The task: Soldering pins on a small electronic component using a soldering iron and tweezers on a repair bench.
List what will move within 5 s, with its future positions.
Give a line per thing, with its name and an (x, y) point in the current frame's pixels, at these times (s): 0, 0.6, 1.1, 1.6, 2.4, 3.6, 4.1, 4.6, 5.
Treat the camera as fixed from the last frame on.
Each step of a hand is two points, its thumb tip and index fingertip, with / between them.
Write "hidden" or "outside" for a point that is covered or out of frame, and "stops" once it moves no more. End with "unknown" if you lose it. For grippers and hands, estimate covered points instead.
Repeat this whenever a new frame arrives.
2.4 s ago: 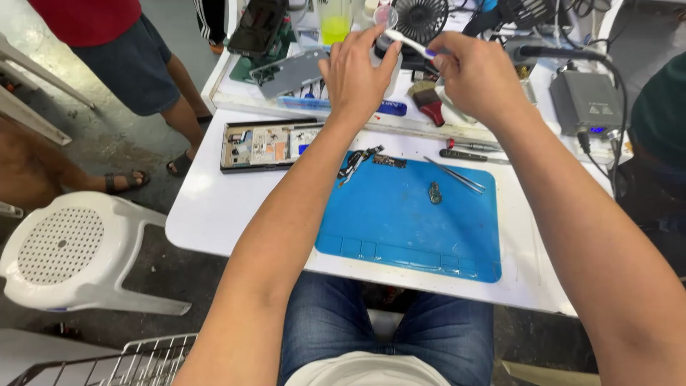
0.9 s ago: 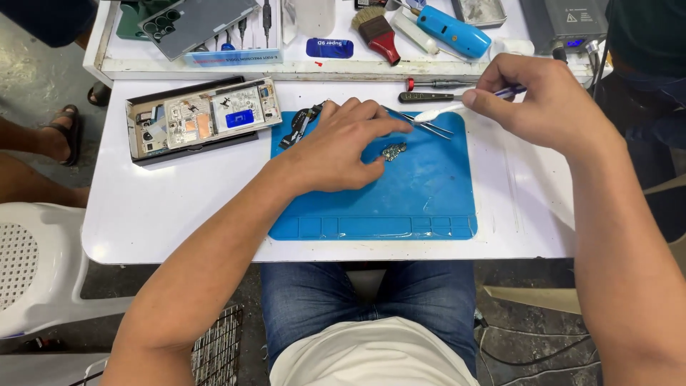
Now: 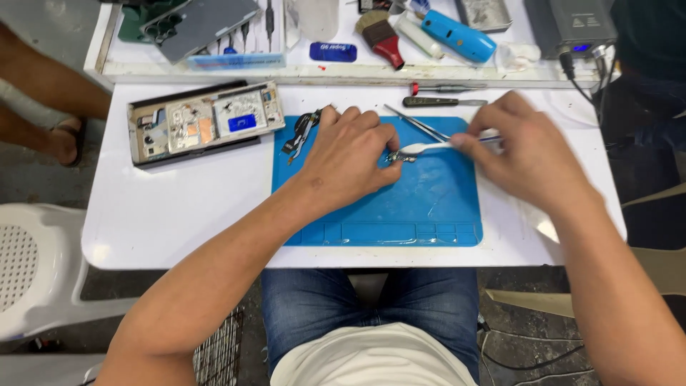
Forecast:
white and purple toothbrush: (452, 144) (444, 152) (455, 148) (464, 146) (454, 145) (475, 135) stops
white tissue: (520, 54) (520, 54) (520, 54) (520, 54) (520, 54) (509, 65) (412, 102) (415, 108) (400, 107)
left hand: (401, 163)/(390, 152) (400, 164)/(388, 148) (398, 163)/(381, 154) (395, 162)/(379, 157) (400, 165)/(386, 151) (387, 163)/(385, 141) (395, 121)/(390, 110) (394, 102)/(387, 97) (379, 93)/(369, 84)
right hand: (456, 142)/(472, 141) (448, 152)/(463, 150) (457, 150)/(468, 148) (465, 149)/(479, 150) (458, 147)/(470, 146) (497, 61)/(510, 54) (420, 106)/(429, 113) (424, 102)/(413, 104) (411, 120)/(403, 117)

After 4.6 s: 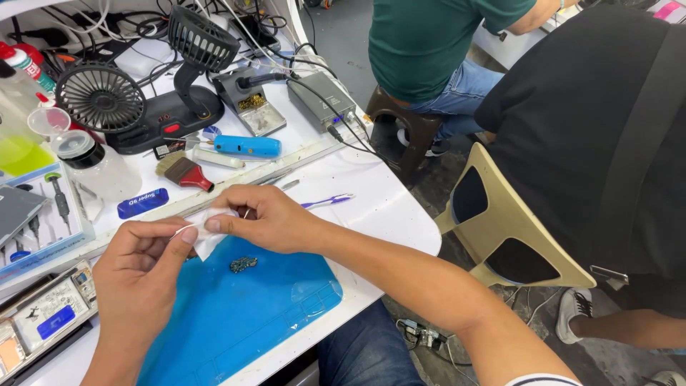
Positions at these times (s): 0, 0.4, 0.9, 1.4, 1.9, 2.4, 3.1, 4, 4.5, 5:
small circuit board: (243, 264) (243, 264) (243, 264) (243, 264) (243, 264) (243, 264) (243, 264) (243, 264) (233, 268) (232, 273)
white tissue: (207, 231) (199, 233) (209, 221) (196, 214) (74, 152) (54, 200) (50, 142) hidden hidden (146, 160)
left hand: (191, 232)/(184, 230) (179, 229)/(168, 224) (188, 231)/(199, 218) (208, 231)/(225, 233) (219, 260)/(220, 248) (20, 237)/(14, 208) (167, 248)/(166, 241) (189, 252)/(196, 246) (234, 285)/(228, 263) (210, 271)/(210, 262)
right hand: (210, 224)/(209, 226) (211, 240)/(211, 237) (215, 214)/(197, 211) (210, 227)/(202, 210) (94, 138)/(102, 138) (63, 187)/(60, 185) (50, 134)/(54, 134) unknown

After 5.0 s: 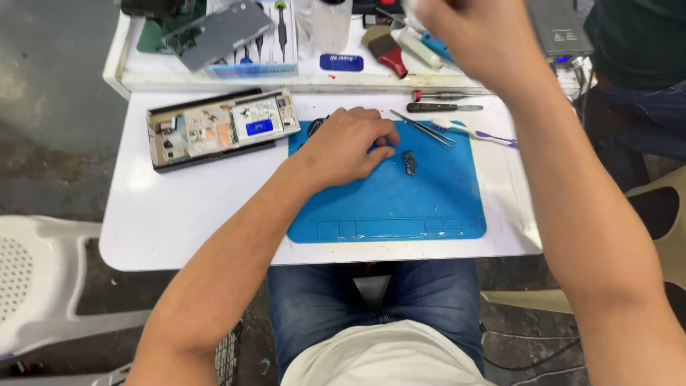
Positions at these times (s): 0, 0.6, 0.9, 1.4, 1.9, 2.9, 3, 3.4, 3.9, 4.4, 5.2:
white tissue: (413, 11) (409, 155) (419, 150) (410, 155) (410, 154) (424, 150) (409, 157) (419, 159) (422, 154) (427, 164) (427, 168)
left hand: (393, 151)/(394, 144) (408, 172)/(403, 149) (409, 172)/(405, 149) (412, 172)/(403, 150) (416, 171)/(407, 150) (413, 173)/(408, 150) (412, 172)/(406, 151) (411, 174)/(407, 150) (409, 169)/(401, 142) (405, 156)/(413, 152) (407, 153)/(413, 149)
right hand: (426, 34)/(435, 44) (418, 157)/(414, 153) (428, 152)/(423, 147) (419, 156)/(417, 154) (420, 158)/(415, 157) (428, 148)/(423, 149) (421, 154)/(417, 155) (428, 159)/(424, 159) (429, 155)/(425, 150) (434, 162)/(425, 162) (431, 167)/(425, 167)

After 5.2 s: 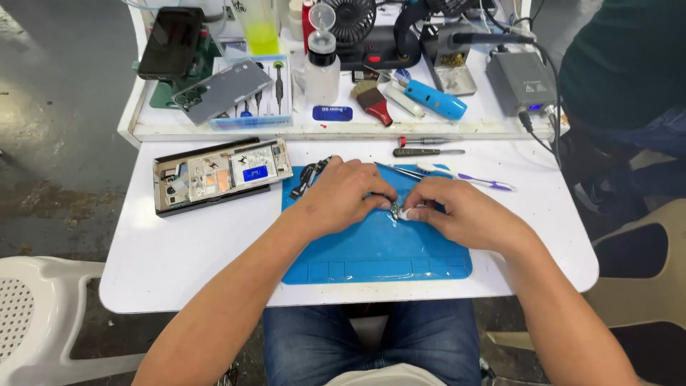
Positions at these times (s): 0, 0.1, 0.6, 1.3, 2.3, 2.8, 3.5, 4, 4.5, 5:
small circuit board: (394, 212) (393, 211) (389, 207) (395, 212) (391, 209) (397, 210) (416, 156) (430, 174) (425, 180) (423, 175)
white tissue: (406, 213) (402, 209) (393, 206) (400, 212) (397, 207) (406, 211) (440, 173) (441, 185) (438, 187) (447, 161)
left hand: (389, 199)/(395, 195) (392, 198)/(400, 194) (396, 219)/(392, 196) (395, 223)/(390, 206) (401, 224)/(391, 206) (393, 216)/(389, 209) (403, 172)/(406, 155) (421, 189)/(426, 171) (420, 197)/(436, 154) (417, 193)/(431, 154)
right hand: (410, 212)/(405, 213) (409, 207)/(402, 208) (399, 205)/(396, 203) (403, 212)/(400, 215) (403, 208)/(400, 211) (411, 212)/(413, 219) (447, 165)/(438, 160) (446, 168)/(435, 171) (438, 173)/(432, 178) (452, 165)/(458, 146)

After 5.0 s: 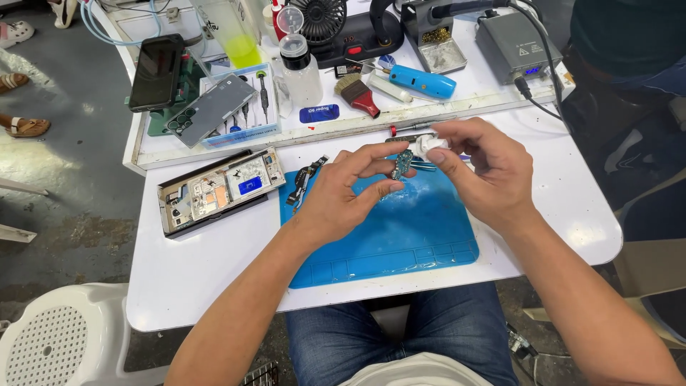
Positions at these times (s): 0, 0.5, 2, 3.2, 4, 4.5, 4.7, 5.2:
small circuit board: (402, 164) (402, 166) (401, 178) (383, 177) (385, 206) stops
white tissue: (428, 146) (424, 148) (407, 160) (432, 136) (390, 141) (386, 108) stops
left hand: (399, 183)/(406, 142) (399, 185)/(406, 147) (396, 191)/(404, 158) (386, 183)/(390, 155) (362, 167)/(361, 159) (336, 146)/(337, 137) (344, 148)/(343, 136) (343, 143)/(339, 144)
right hand: (434, 149)/(437, 128) (436, 150)/(432, 145) (416, 159)/(412, 154) (432, 140)/(431, 126) (398, 141)/(391, 134) (408, 90)/(408, 85) (444, 127)/(442, 128) (437, 117)/(436, 123)

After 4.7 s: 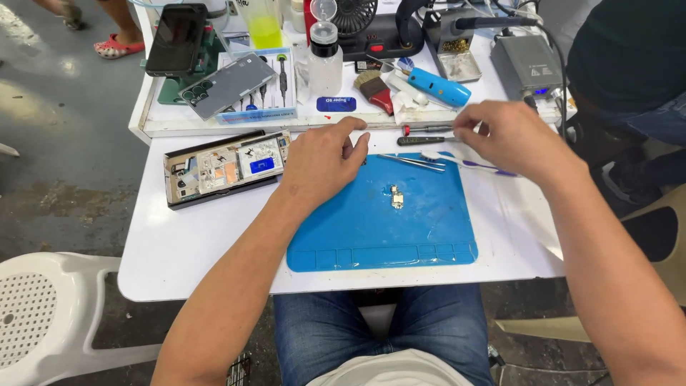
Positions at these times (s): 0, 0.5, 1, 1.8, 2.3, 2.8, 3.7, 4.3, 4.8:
white and purple toothbrush: (469, 163) (469, 163) (490, 144) (530, 109) (455, 115) (420, 133) (423, 135) stops
flux syringe tube: (407, 89) (407, 89) (414, 96) (405, 154) (403, 173) (405, 181) stops
left hand: (366, 141)/(364, 130) (367, 136)/(361, 137) (392, 81)/(406, 76) (407, 152)/(409, 143) (406, 177)/(413, 165) (411, 178)/(409, 177) stops
right hand: (461, 133)/(458, 135) (457, 123)/(454, 129) (476, 159)/(476, 153) (513, 98)/(499, 110) (472, 83)/(474, 56) (417, 122)/(411, 128) (415, 124)/(413, 134) (413, 128)/(415, 137) (412, 130)/(409, 138)

